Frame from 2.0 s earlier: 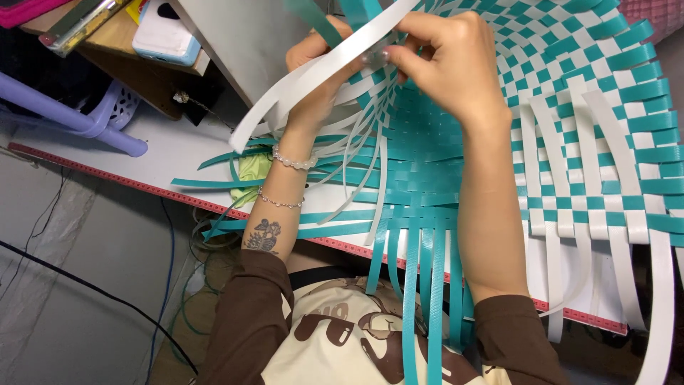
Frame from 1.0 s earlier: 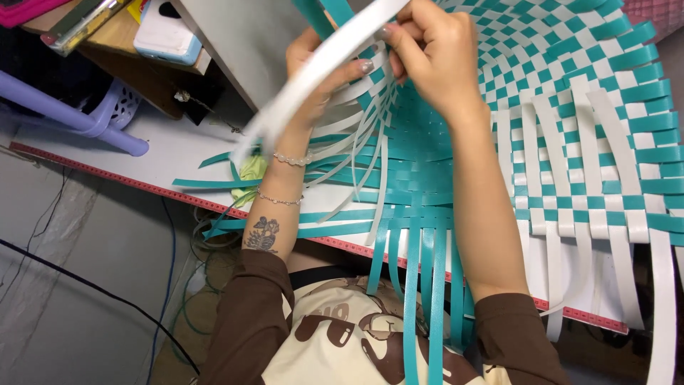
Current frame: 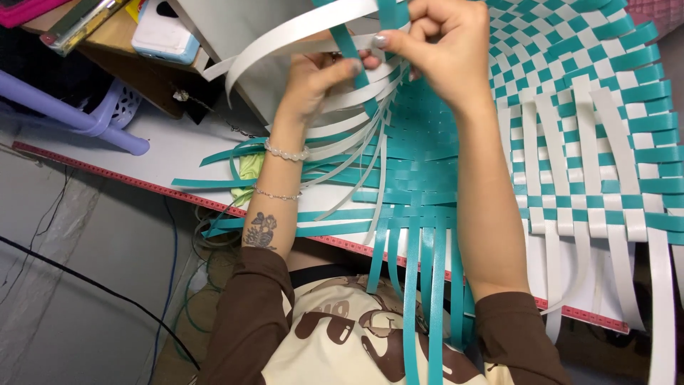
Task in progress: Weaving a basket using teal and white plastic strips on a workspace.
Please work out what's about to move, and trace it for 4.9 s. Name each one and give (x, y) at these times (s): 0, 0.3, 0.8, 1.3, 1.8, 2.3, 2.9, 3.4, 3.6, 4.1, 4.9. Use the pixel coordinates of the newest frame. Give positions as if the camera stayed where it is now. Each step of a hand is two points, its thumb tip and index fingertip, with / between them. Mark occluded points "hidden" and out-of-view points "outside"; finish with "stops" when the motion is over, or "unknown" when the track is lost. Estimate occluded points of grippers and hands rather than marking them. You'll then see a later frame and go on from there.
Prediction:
teal and white woven basket: (436, 134) (439, 133) (437, 133) (438, 133) (446, 129) (458, 130) (465, 130) (469, 128) (468, 130) (462, 133) (453, 134)
left hand: (364, 69)/(363, 45) (365, 50)/(354, 46) (355, 39)/(359, 47) (353, 40)/(357, 65) (359, 51)/(366, 30) (364, 40)/(376, 17) (339, 37)/(338, 18) (370, 43)/(364, 38) (372, 44)/(372, 18) (373, 44)/(388, 14) (384, 50)/(399, 20)
right hand: (377, 32)/(403, 46) (378, 44)/(397, 43) (375, 34)/(406, 46) (375, 34)/(392, 46) outside/(444, 13) outside outside/(452, 23) outside outside (425, 2)/(434, 17) outside/(455, 21)

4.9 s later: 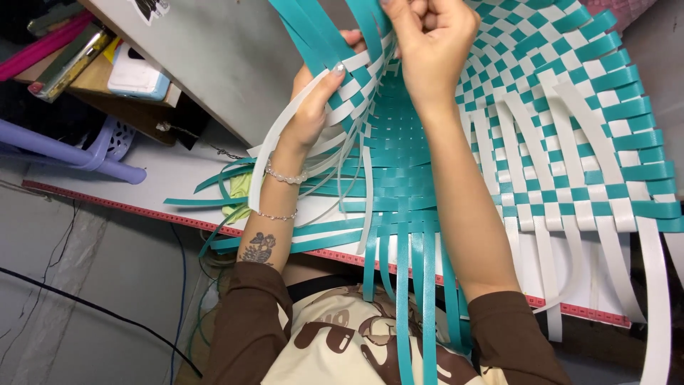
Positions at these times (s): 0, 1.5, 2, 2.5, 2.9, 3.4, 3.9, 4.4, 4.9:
teal and white woven basket: (419, 139) (421, 139) (419, 140) (415, 141) (409, 143) (414, 141) (416, 142) (413, 142) (405, 142)
left hand: (342, 66)/(355, 37) (354, 72)/(343, 50) (339, 54)/(322, 55) (341, 67)/(323, 49) (337, 72)/(332, 65) (329, 59)/(323, 57) (325, 66)/(329, 80) (327, 58)/(314, 63) (330, 67)/(329, 57)
right hand: outside/(406, 32) (361, 33)/(384, 38) (352, 53)/(363, 55) (343, 45)/(357, 40) (355, 18)/(369, 40) (346, 54)/(353, 41) (358, 44)/(366, 45) (359, 59)/(359, 53) (356, 28)/(365, 44)

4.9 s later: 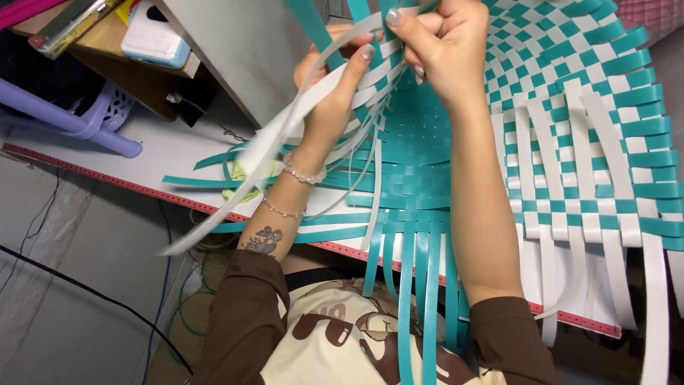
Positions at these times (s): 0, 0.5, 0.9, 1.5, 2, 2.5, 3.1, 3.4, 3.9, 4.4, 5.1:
teal and white woven basket: (433, 139) (429, 142) (429, 138) (445, 138) (451, 146) (469, 145) (470, 136) (469, 130) (463, 126) (431, 132) (452, 135)
left hand: (366, 52)/(365, 42) (349, 72)/(339, 72) (365, 58)/(363, 44) (346, 69)/(336, 55) (325, 107)/(314, 82) (350, 176)/(339, 97) (358, 90)/(331, 116) (375, 60)/(339, 88) (345, 108)/(310, 105) (346, 100)/(320, 116) (358, 135)/(364, 142)
right hand: (396, 14)/(402, 33) (405, 3)/(408, 28) (395, 11)/(407, 15) (422, 5)/outside outside outside outside outside outside (560, 38)/(564, 41) (312, 207)/(324, 191)

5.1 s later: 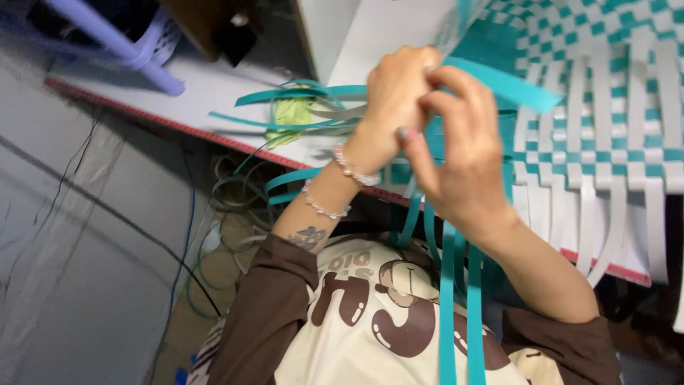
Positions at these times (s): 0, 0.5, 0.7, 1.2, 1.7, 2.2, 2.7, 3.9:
teal and white woven basket: (524, 75) (495, 95) (495, 96) (496, 106) (484, 143) (522, 128) (533, 111) (478, 62)
left hand: (424, 75)/(427, 84) (402, 52)/(371, 71) (401, 65)/(383, 87) (395, 105)/(386, 116) (363, 149)/(317, 175) (392, 137)/(394, 129) (437, 145)/(445, 151) (410, 122)/(410, 125)
right hand: (408, 122)/(422, 106) (548, 217)/(551, 197) (583, 218)/(582, 199) (590, 173)/(616, 161) (569, 234)/(595, 226) outside (633, 70)/(629, 55) outside

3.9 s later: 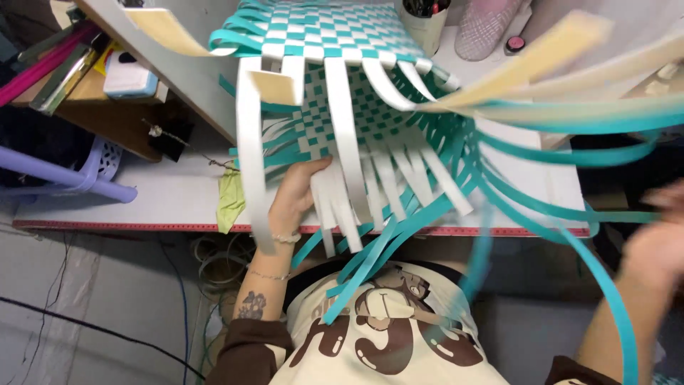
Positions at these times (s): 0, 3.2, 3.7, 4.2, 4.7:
teal and white woven basket: (369, 96) (402, 112) (438, 122) (446, 129) (408, 138)
black tweezers: hidden hidden (430, 202) (421, 90) (386, 106)
left hand: (331, 160)/(335, 162) (299, 126)/(312, 138) (344, 163)/(358, 158) (374, 187)/(394, 178) (377, 206)/(384, 205)

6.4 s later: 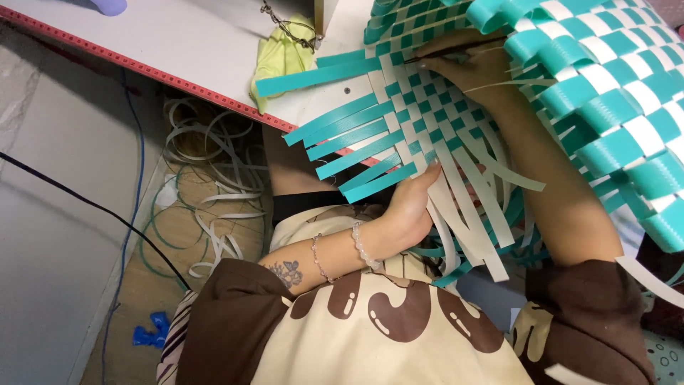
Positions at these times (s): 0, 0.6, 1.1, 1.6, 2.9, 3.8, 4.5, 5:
teal and white woven basket: (508, 102) (509, 103) (503, 100) (506, 99) (509, 91) (516, 83) (505, 93) (498, 95)
black tweezers: (449, 51) (474, 50) (469, 35) (478, 34) hidden (498, 25) (437, 59) (440, 59)
left hand: (438, 161)/(451, 166) (442, 160)/(463, 164) (435, 160)/(450, 164) (461, 169)/(459, 159) (457, 169)/(461, 166) (445, 165)/(453, 157) (442, 160)/(454, 160) (441, 160)/(453, 162)
right hand: (422, 61)/(421, 54) (450, 59)/(449, 50) (447, 47)/(456, 35) (462, 44)/(460, 33) (482, 24)/(493, 14) (476, 29)/(478, 24) (420, 73)/(416, 66) (416, 73)/(412, 70)

